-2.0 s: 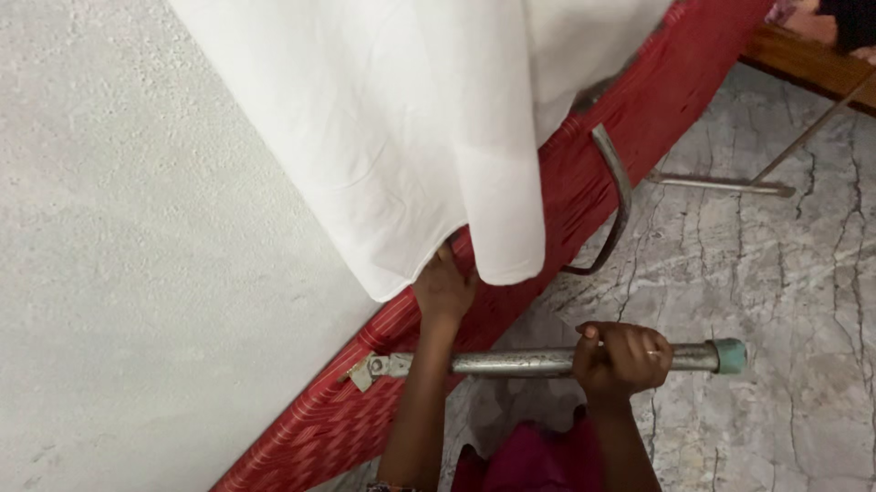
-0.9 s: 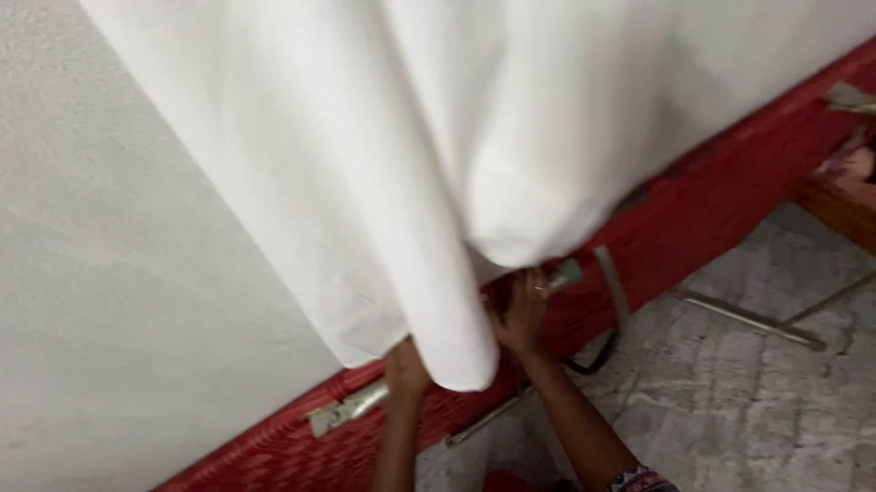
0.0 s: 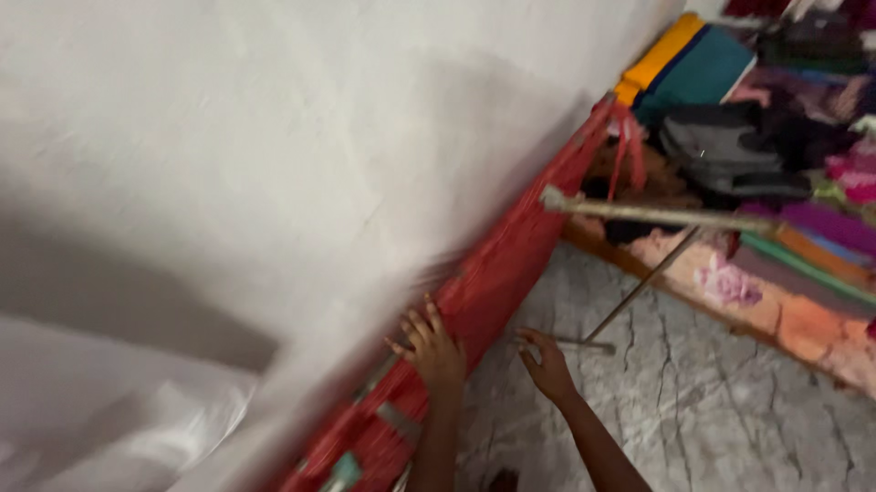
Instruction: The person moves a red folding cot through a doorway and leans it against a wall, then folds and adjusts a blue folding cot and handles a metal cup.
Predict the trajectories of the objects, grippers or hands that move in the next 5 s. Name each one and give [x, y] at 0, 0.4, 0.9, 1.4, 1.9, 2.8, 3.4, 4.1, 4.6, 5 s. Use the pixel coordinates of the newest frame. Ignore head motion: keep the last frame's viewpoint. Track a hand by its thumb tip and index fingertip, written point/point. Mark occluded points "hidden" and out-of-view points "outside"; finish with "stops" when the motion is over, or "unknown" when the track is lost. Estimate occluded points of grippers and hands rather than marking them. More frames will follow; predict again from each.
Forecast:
red woven folding cot: [424, 376] [595, 184] [693, 40] [638, 54] [555, 125] [343, 312] [358, 466] [398, 416] outside outside
left hand: [461, 340]/[426, 298] [501, 258]/[475, 255] [499, 238]/[464, 237] [490, 239]/[459, 237] [493, 230]/[459, 228] [452, 359]/[424, 336] [412, 433]/[394, 439] [383, 401]/[371, 412] [388, 392]/[375, 399] [371, 397]/[379, 392]
right hand: [521, 348]/[520, 329] [607, 257]/[614, 239] [656, 232]/[647, 232] [644, 230]/[648, 230] [610, 300]/[612, 303] [459, 294]/[466, 295] [415, 461]/[406, 475] [397, 451]/[394, 436] [389, 437]/[390, 427] [390, 437]/[390, 425]

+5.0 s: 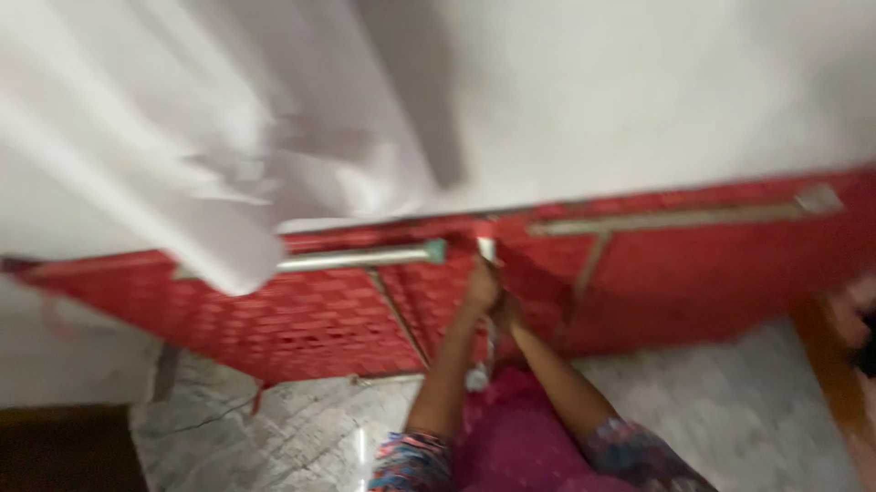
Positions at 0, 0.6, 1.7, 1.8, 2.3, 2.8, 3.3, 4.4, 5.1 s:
red woven folding cot: [472, 301] [460, 286] outside outside outside outside outside outside hidden
brown wooden door: [66, 454] [66, 454] [66, 454] [66, 454] [66, 454] outside outside outside outside
left hand: [491, 255]/[499, 259] [499, 268]/[479, 267] outside outside outside outside outside outside outside
right hand: [481, 294]/[486, 288] [487, 301]/[494, 288] outside outside outside outside outside [36, 476]/[72, 433] outside

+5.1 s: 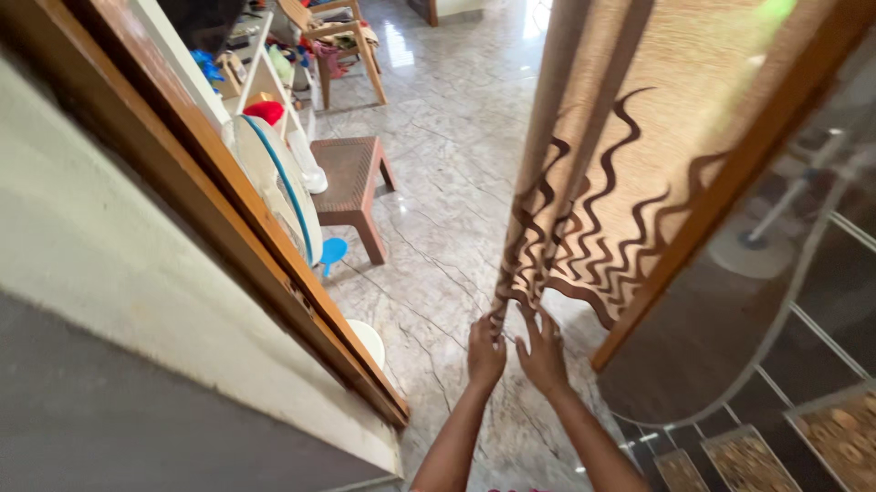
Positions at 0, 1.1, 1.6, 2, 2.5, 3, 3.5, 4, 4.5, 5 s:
beige curtain with brown wavy pattern: [623, 164] [806, 55] [869, 50] [867, 72] [668, 189] hidden hidden hidden hidden hidden
left hand: [502, 335]/[488, 313] [695, 200]/[697, 202] [740, 146]/[754, 131] [761, 138]/[775, 126] [617, 155]/[622, 156] [567, 75]/[571, 76] [543, 52]/[547, 53] outside/[553, 0] outside outside
right hand: [518, 339]/[523, 304] [674, 130]/[716, 112] [719, 104]/[762, 85] [747, 98]/[795, 80] [623, 137]/[633, 169] [583, 70]/[577, 77] [583, 29]/[577, 34] outside outside outside

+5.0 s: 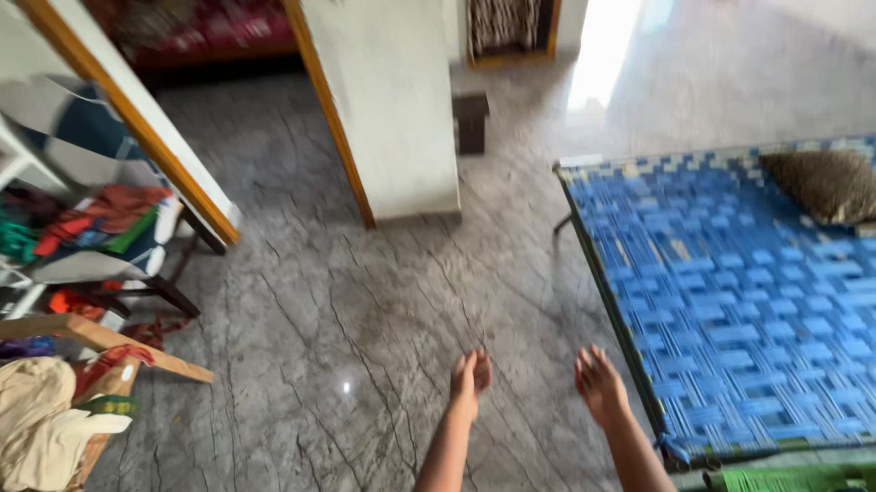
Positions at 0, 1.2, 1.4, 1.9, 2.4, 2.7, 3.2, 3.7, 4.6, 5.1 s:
brown cushion with gold swirls: [825, 186] [825, 186] [825, 186] [825, 186] [825, 186] [825, 186] [825, 186] [817, 199] [836, 195] outside
left hand: [474, 349]/[486, 352] [505, 98]/[509, 100] [535, 81]/[540, 84] [588, 52]/[593, 55] [711, 49]/[713, 56] [777, 74]/[777, 82] [835, 131]/[829, 139] [836, 174]/[864, 185] [852, 143]/[874, 156] outside
right hand: [603, 353]/[590, 345] [589, 101]/[584, 104] [617, 87]/[613, 88] [665, 72]/[664, 76] [751, 94]/[752, 98] [795, 126]/[797, 131] [851, 165]/[853, 171] [847, 233]/[865, 244] outside outside

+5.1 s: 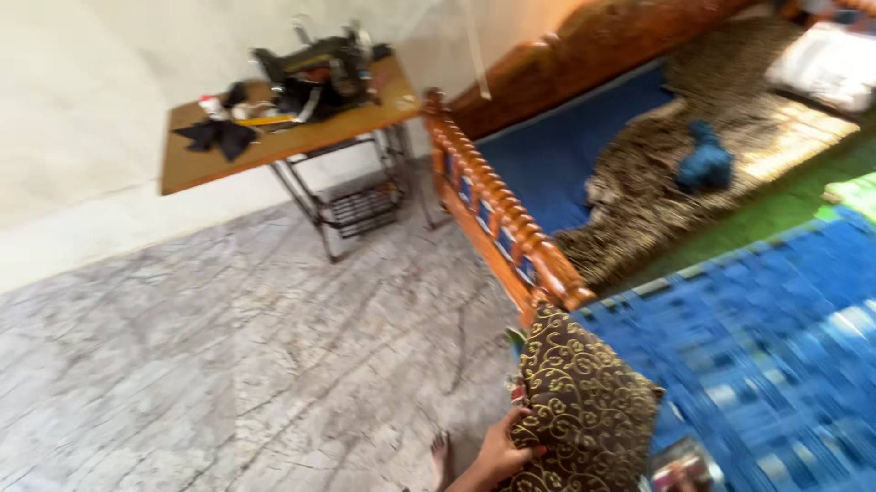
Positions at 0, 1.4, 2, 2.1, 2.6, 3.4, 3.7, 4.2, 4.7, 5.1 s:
brown cushion with gold swirls: [582, 407] [581, 149] stops
steel cup: [682, 469] [550, 162] [514, 306] [490, 351] outside outside hidden hidden hidden hidden
left hand: [542, 450]/[533, 415] [510, 175]/[517, 183] [512, 304]/[520, 318] [504, 336]/[509, 355] outside outside outside unknown
right hand: [670, 431]/[684, 421] [536, 179]/[556, 181] [516, 317]/[526, 343] [502, 359]/[515, 392] outside outside unknown

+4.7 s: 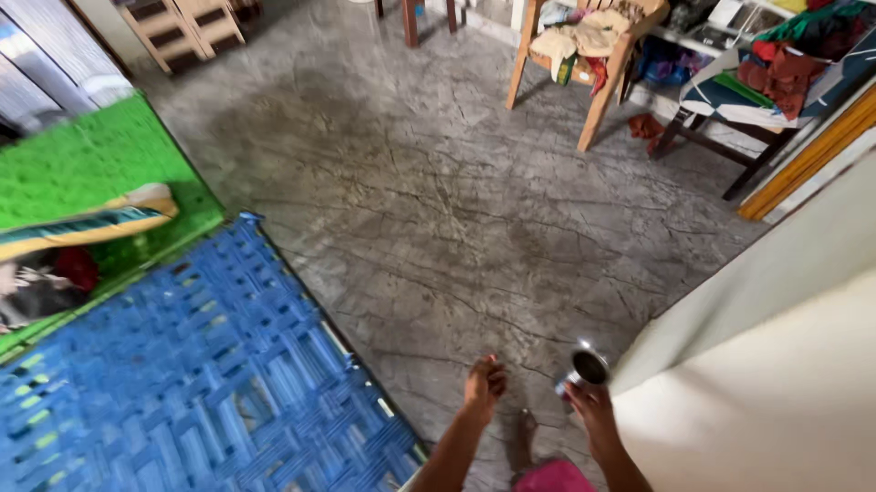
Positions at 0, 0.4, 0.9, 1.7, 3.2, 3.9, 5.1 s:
steel cup: [583, 372] [532, 224] [406, 135] [196, 84] outside outside hidden
left hand: [491, 353]/[498, 352] [474, 236]/[480, 234] [358, 140]/[359, 140] [183, 122]/[184, 124] outside outside outside
right hand: [564, 381]/[571, 385] [527, 234]/[534, 228] [404, 143]/[405, 140] [201, 86]/[198, 87] outside outside unknown

